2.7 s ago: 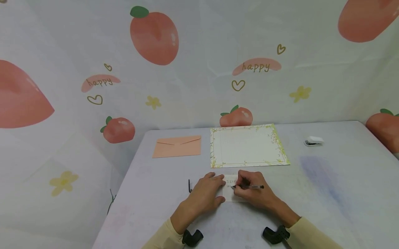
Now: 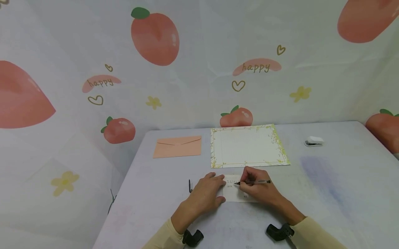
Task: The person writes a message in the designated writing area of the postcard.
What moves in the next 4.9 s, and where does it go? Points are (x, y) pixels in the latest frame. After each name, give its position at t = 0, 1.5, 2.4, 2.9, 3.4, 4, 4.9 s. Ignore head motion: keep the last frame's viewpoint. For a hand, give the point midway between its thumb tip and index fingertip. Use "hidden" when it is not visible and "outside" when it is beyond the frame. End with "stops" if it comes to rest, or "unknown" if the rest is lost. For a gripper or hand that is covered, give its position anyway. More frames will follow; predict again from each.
clear pen with black grip: (253, 183) (251, 185) (256, 181) (254, 183) (253, 184) (254, 182) (258, 175)
right hand: (242, 186) (240, 188) (243, 184) (243, 187) (242, 188) (243, 185) (244, 175)

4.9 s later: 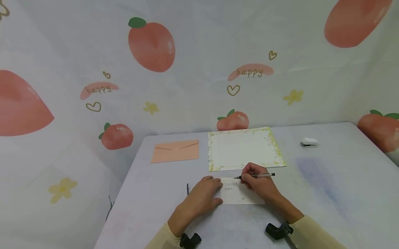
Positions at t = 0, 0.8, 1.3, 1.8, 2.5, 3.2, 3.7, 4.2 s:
clear pen with black grip: (254, 176) (289, 179) (310, 193) (302, 199) (293, 200) (291, 200) (284, 203) (275, 207)
black pen cap: (188, 189) (188, 189) (188, 189) (188, 189) (189, 192) (201, 188) (220, 198) (234, 205)
left hand: (221, 195) (186, 190) (163, 193) (175, 191) (188, 195) (200, 194) (220, 203) (234, 211)
right hand: (242, 177) (272, 181) (293, 194) (286, 200) (279, 201) (275, 202) (271, 204) (263, 207)

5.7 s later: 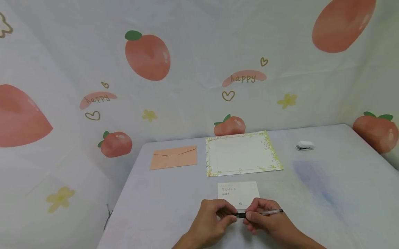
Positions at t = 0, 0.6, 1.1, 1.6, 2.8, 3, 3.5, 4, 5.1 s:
clear pen with black grip: (257, 214) (254, 218) (249, 222) (247, 223) (261, 208) (269, 205) (286, 202) (279, 201) (273, 200)
black pen cap: (231, 215) (233, 210) (238, 198) (242, 197) (254, 182) (262, 180) (280, 178) (274, 180) (266, 182)
left hand: (237, 220) (230, 212) (236, 195) (241, 195) (217, 197) (207, 197) (197, 201) (200, 201) (205, 199)
right hand: (247, 217) (256, 219) (252, 231) (247, 230) (260, 209) (268, 206) (284, 204) (277, 202) (272, 204)

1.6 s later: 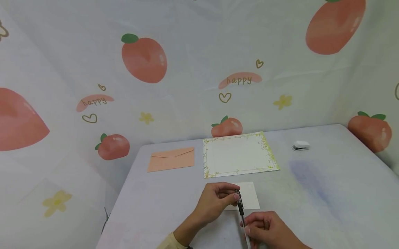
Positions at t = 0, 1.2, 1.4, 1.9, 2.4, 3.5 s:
clear pen with black grip: (244, 223) (257, 208) (266, 205) (282, 202) (276, 200) (270, 200)
black pen cap: (239, 198) (251, 182) (259, 180) (276, 178) (270, 180) (262, 183)
left hand: (238, 195) (214, 198) (204, 198) (194, 202) (198, 202) (202, 200)
right hand: (244, 230) (257, 209) (265, 206) (281, 204) (274, 202) (269, 204)

